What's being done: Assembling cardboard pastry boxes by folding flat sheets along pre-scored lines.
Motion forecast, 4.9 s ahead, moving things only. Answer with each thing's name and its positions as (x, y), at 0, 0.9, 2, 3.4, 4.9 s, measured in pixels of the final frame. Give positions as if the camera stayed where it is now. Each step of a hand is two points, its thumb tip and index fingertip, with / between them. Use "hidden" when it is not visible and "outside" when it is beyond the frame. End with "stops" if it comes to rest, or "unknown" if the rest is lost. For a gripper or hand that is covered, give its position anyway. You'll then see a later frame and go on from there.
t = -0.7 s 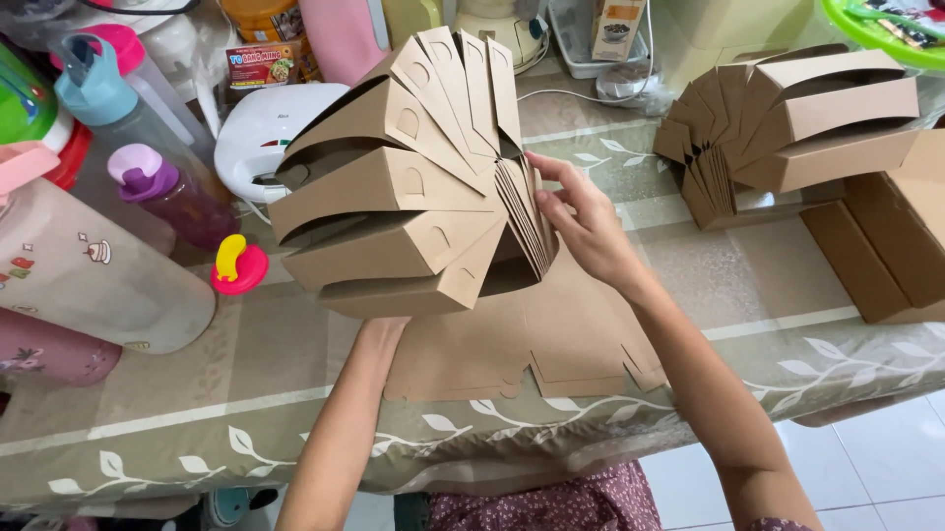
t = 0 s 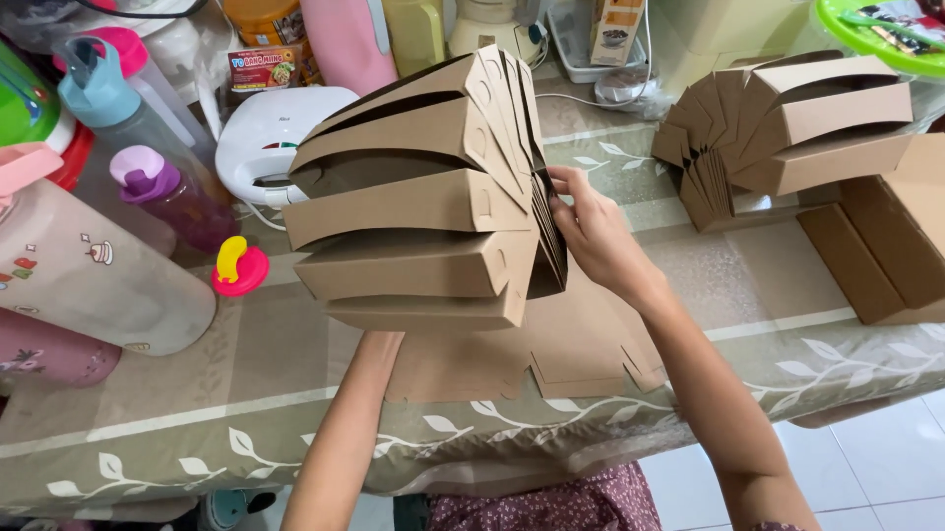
stack of nested brown cardboard boxes: (425, 199) (424, 202) (534, 150) (551, 158) (494, 97)
left hand: (386, 291)/(376, 263) (447, 247)/(407, 202) (446, 223)/(403, 196) (453, 223)/(441, 216) (418, 136)/(416, 136)
right hand: (559, 201)/(547, 173) (535, 216)/(532, 171) (584, 195)/(565, 199) (638, 254)/(623, 251) (543, 98)/(553, 111)

